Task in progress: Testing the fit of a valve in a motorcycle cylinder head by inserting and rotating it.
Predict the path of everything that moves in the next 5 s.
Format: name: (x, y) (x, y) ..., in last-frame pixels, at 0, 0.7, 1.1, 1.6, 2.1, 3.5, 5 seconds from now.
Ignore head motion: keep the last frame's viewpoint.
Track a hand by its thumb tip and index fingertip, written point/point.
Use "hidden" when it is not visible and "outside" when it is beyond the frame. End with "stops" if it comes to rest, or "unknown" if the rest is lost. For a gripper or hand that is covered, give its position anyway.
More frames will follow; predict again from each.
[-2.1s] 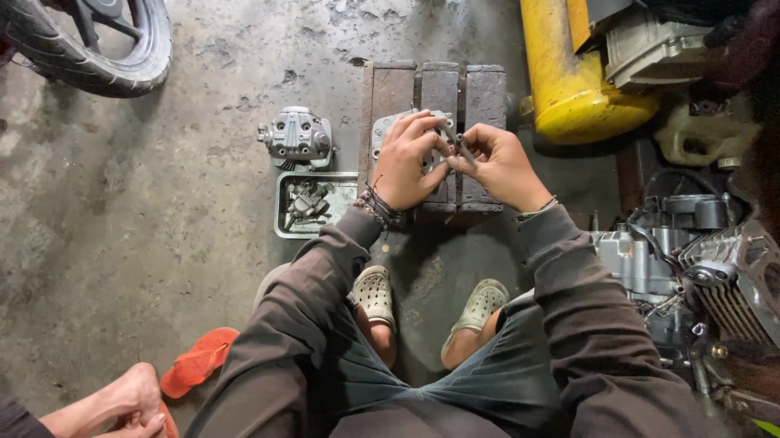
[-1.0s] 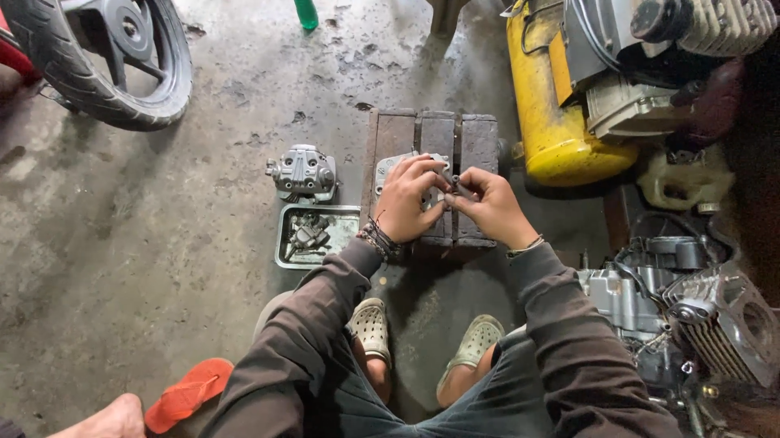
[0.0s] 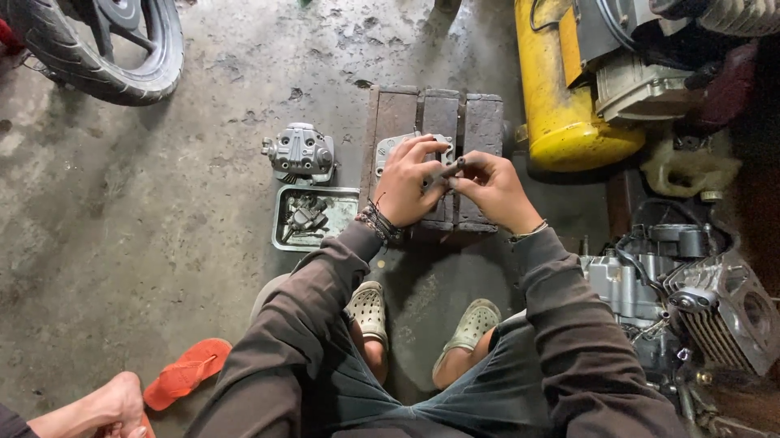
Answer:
left hand: (446, 183)/(444, 177) (446, 185)/(447, 174) (447, 185)/(444, 173) (450, 174)/(442, 171) (443, 207)/(451, 166) (454, 199)/(452, 160) (462, 217)/(455, 170)
right hand: (447, 181)/(453, 171) (448, 182)/(448, 164) (448, 181)/(451, 165) (453, 182)/(454, 173) (455, 175)/(450, 185) (443, 221)/(458, 175) (466, 222)/(456, 178)

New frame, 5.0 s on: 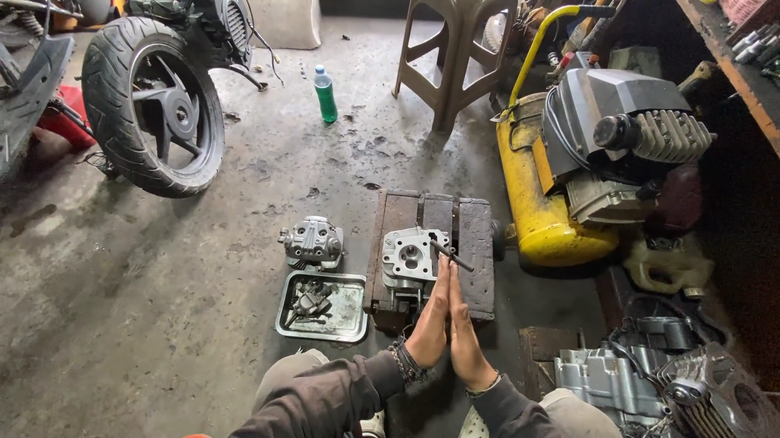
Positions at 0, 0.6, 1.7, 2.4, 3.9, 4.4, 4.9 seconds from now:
right hand: (463, 306)/(454, 268) (457, 305)/(452, 264) (445, 289)/(457, 258) (445, 295)/(455, 265) (444, 285)/(456, 251) (442, 295)/(455, 260) (446, 292)/(454, 256)

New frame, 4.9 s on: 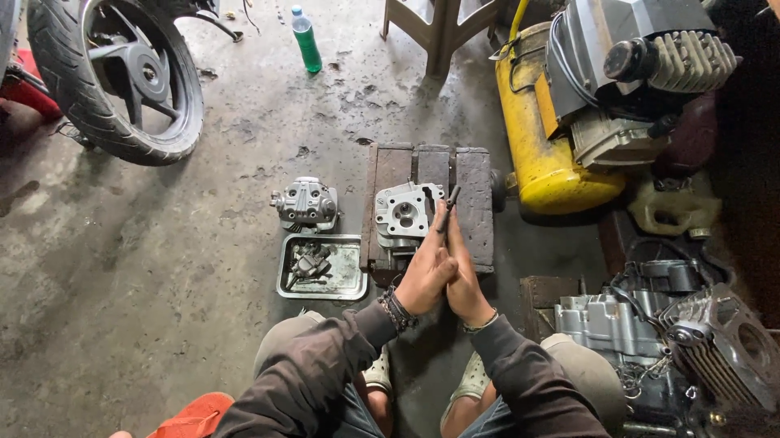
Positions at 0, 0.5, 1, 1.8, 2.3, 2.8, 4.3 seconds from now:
left hand: (457, 265)/(443, 203) (468, 272)/(449, 208) (474, 282)/(448, 211) (462, 256)/(442, 199) (466, 265)/(436, 199) (480, 281)/(452, 209) (471, 268)/(444, 205)

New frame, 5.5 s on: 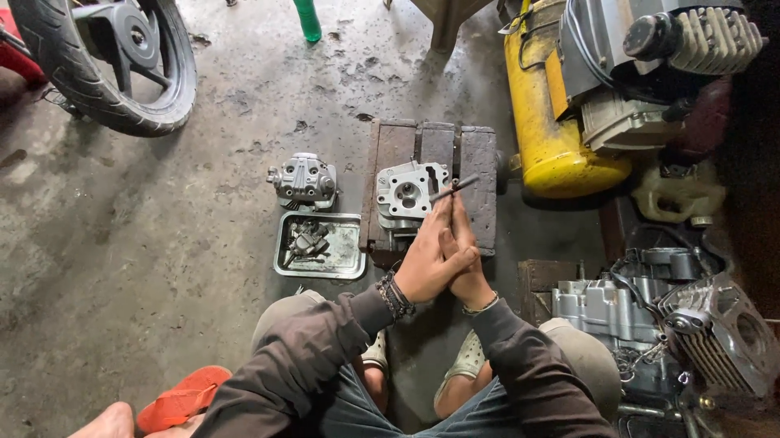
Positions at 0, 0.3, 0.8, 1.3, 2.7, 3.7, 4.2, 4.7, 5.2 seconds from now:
left hand: (480, 255)/(452, 196) (482, 254)/(449, 189) (475, 249)/(444, 190) (481, 257)/(448, 194) (456, 236)/(447, 194) (458, 228)/(446, 188) (458, 225)/(449, 186) (460, 232)/(446, 187) (470, 237)/(456, 186)
right hand: (437, 224)/(453, 192) (438, 227)/(456, 190) (450, 228)/(449, 194) (437, 225)/(450, 191) (465, 225)/(453, 194) (472, 224)/(454, 194) (475, 229)/(454, 195) (473, 225)/(451, 194) (474, 222)/(453, 191)

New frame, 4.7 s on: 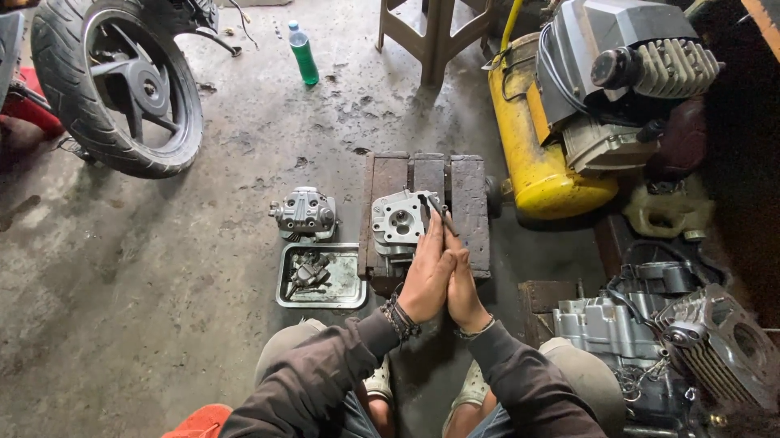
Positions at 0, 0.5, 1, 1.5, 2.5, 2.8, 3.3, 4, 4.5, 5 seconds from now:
left hand: (453, 255)/(438, 213) (462, 259)/(447, 211) (464, 263)/(441, 213) (469, 258)/(440, 207) (474, 275)/(443, 218) (468, 256)/(441, 204) (474, 270)/(443, 208) (479, 277)/(445, 210) (476, 276)/(440, 214) (472, 267)/(440, 206)
right hand: (466, 247)/(444, 219) (467, 244)/(446, 216) (463, 251)/(443, 220) (460, 253)/(446, 224) (457, 256)/(449, 214) (441, 253)/(448, 225) (452, 251)/(448, 220) (468, 256)/(449, 218) (453, 255)/(451, 217) (465, 275)/(454, 224)

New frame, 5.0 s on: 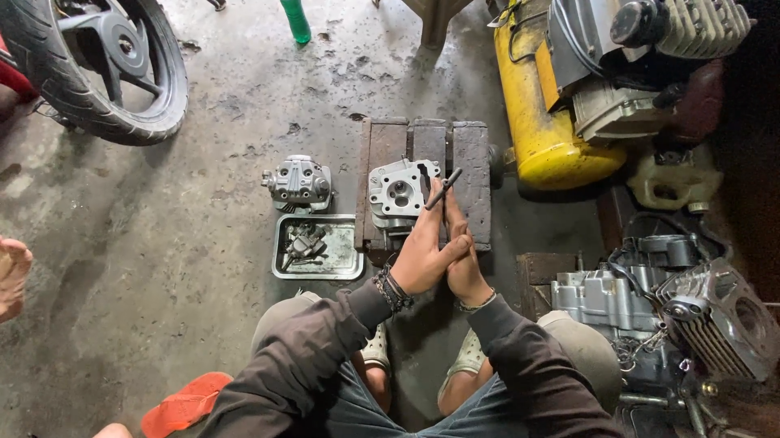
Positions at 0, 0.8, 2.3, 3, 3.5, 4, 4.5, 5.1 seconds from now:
left hand: (472, 242)/(439, 177) (474, 247)/(441, 181) (478, 258)/(441, 190) (477, 253)/(441, 183) (466, 246)/(436, 192) (478, 255)/(440, 190) (477, 252)/(440, 188) (479, 252)/(442, 185)
right hand: (464, 249)/(453, 196) (446, 226)/(451, 195) (472, 225)/(459, 183) (466, 237)/(447, 188) (449, 228)/(447, 197) (459, 231)/(452, 196) (457, 228)/(452, 192) (461, 234)/(452, 192)

